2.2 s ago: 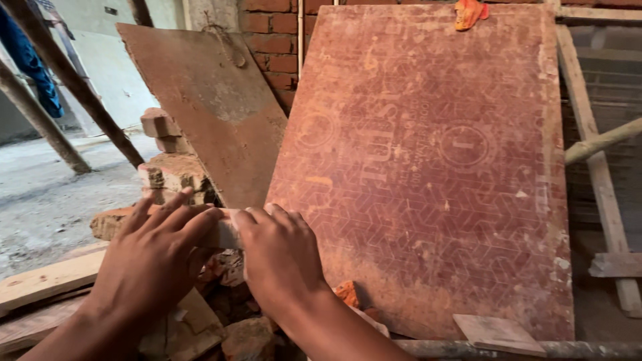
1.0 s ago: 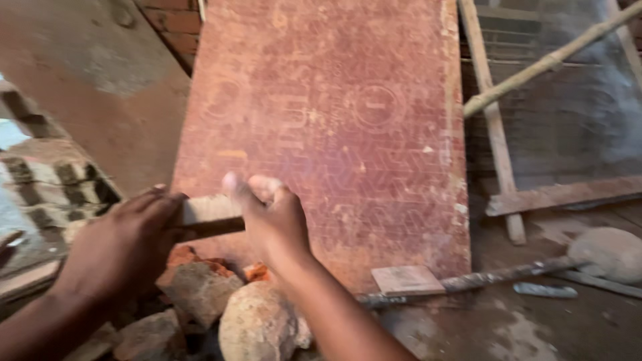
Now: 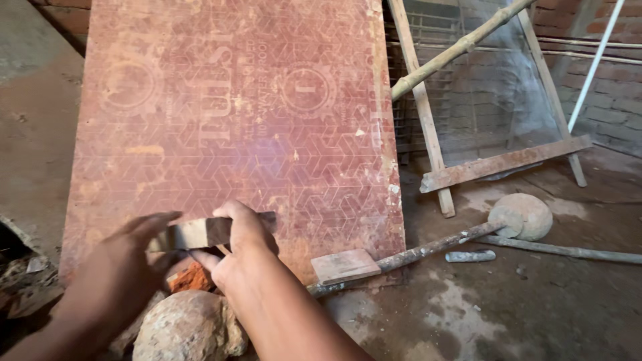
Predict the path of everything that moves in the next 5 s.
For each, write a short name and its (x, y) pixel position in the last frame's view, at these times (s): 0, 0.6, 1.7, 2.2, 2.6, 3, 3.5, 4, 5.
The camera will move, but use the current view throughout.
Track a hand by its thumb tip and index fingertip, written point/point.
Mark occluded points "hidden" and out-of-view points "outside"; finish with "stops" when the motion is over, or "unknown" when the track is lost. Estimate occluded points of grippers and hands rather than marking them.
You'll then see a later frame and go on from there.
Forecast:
thick wooden block: (206, 233) (310, 246) (328, 275) (321, 284) (306, 285) stops
left hand: (174, 261)/(171, 224) (298, 262)/(283, 235) (314, 302)/(309, 279) (306, 305)/(308, 292) (302, 295)/(300, 293) (321, 285)/(326, 253) (307, 272)/(316, 222) (272, 270)/(288, 179) outside
right hand: (220, 209)/(226, 215) (294, 231)/(294, 234) (316, 284)/(320, 281) (313, 295)/(326, 293) (321, 302)/(331, 270) (329, 284)/(327, 260) (306, 248)/(310, 220) (275, 222)/(295, 183) (4, 193)/(64, 135)

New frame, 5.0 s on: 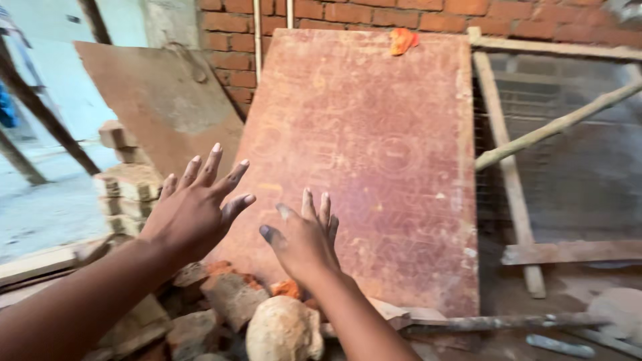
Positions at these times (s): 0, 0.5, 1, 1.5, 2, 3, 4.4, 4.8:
flat pale wooden board: (36, 267) (36, 267) (36, 267) (36, 267) outside outside outside (47, 199)
left hand: (251, 199)/(245, 161) (162, 211)/(149, 159) (105, 222)/(99, 184) (50, 228)/(50, 199) outside outside outside (7, 207)/(21, 199)
right hand: (262, 230)/(278, 204) (201, 193)/(216, 172) (126, 223)/(132, 205) (55, 271)/(61, 261) outside outside/(7, 270) (41, 214)/(34, 215) (90, 198)/(82, 195)

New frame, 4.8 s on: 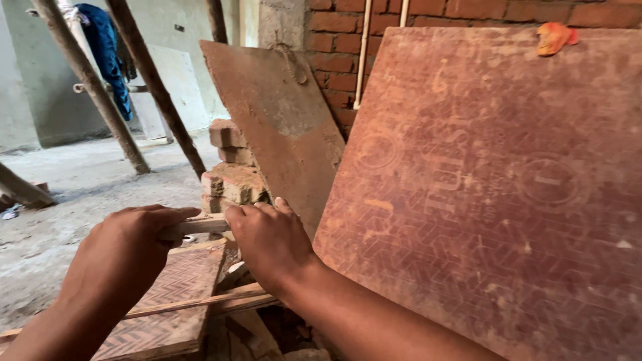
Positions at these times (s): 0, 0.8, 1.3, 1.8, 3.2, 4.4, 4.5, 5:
flat pale wooden board: (206, 225) (294, 223) (363, 233) (404, 253) (516, 313) outside outside outside
left hand: (171, 231)/(182, 221) (254, 225)/(274, 216) (325, 241)/(347, 215) (353, 257)/(366, 235) (471, 320)/(479, 294) outside outside outside
right hand: (247, 226)/(240, 223) (337, 232)/(332, 230) (395, 246)/(383, 236) (457, 282)/(433, 264) (610, 339)/(579, 339) outside outside outside

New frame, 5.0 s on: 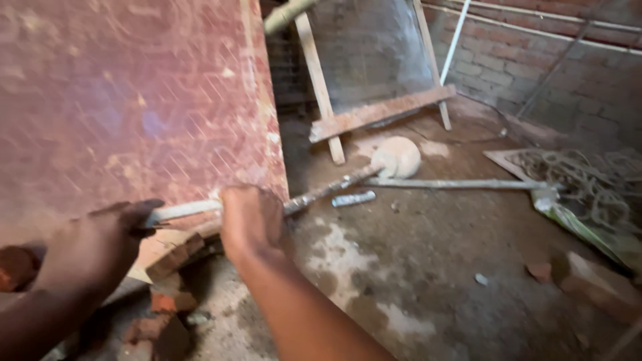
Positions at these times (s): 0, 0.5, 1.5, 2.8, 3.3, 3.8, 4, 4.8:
flat pale wooden board: (187, 213) (190, 237) (184, 246) (193, 232) (175, 228) stops
left hand: (136, 230)/(155, 205) (146, 254)/(160, 244) (136, 291)/(140, 282) (182, 268)/(182, 259) (164, 269)/(175, 224) (98, 235)/(121, 173) (72, 231)/(90, 149) outside
right hand: (236, 203)/(228, 205) (239, 237)/(230, 228) (224, 257)/(225, 228) (213, 276)/(218, 239) (220, 236)/(216, 206) (186, 197)/(169, 165) (133, 177)/(122, 147) outside

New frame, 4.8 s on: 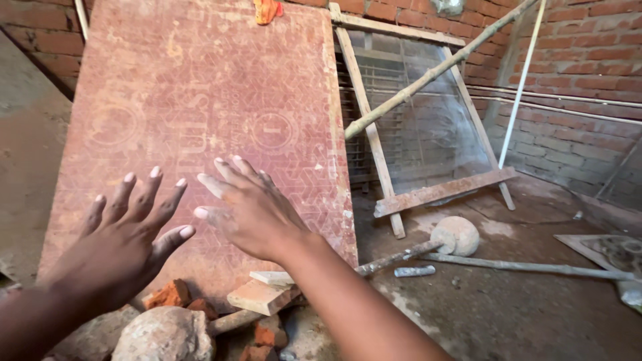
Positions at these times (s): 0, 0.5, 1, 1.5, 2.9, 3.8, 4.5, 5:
left hand: (185, 236)/(180, 181) (81, 228)/(73, 171) outside outside outside outside outside outside
right hand: (198, 214)/(202, 175) (83, 226)/(101, 178) outside outside outside outside outside outside

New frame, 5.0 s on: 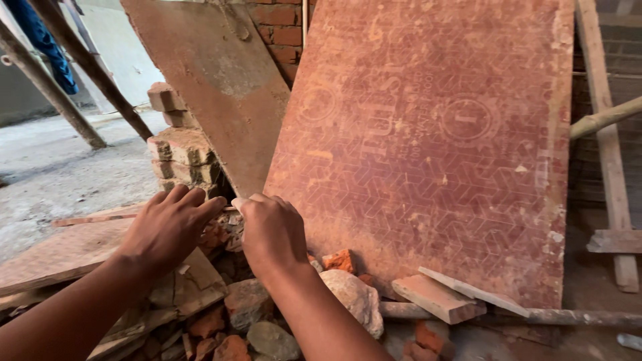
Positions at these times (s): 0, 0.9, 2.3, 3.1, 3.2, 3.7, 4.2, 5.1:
long thin wooden strip: (227, 209) (292, 221) (406, 255) (464, 276) (474, 280) (502, 296) (529, 319) (522, 310)
left hand: (203, 223)/(223, 199) (269, 237)/(286, 209) (365, 258)/(380, 246) (420, 296)/(443, 265) (429, 300)/(451, 269) (445, 301)/(466, 290) (474, 329)/(495, 306) (472, 336)/(481, 307)
right hand: (252, 214)/(240, 205) (305, 228)/(298, 226) (412, 270)/(412, 248) (481, 300)/(470, 276) (496, 309)/(485, 283) (525, 321)/(519, 308) (528, 330)/(527, 324) (520, 323)/(522, 297)

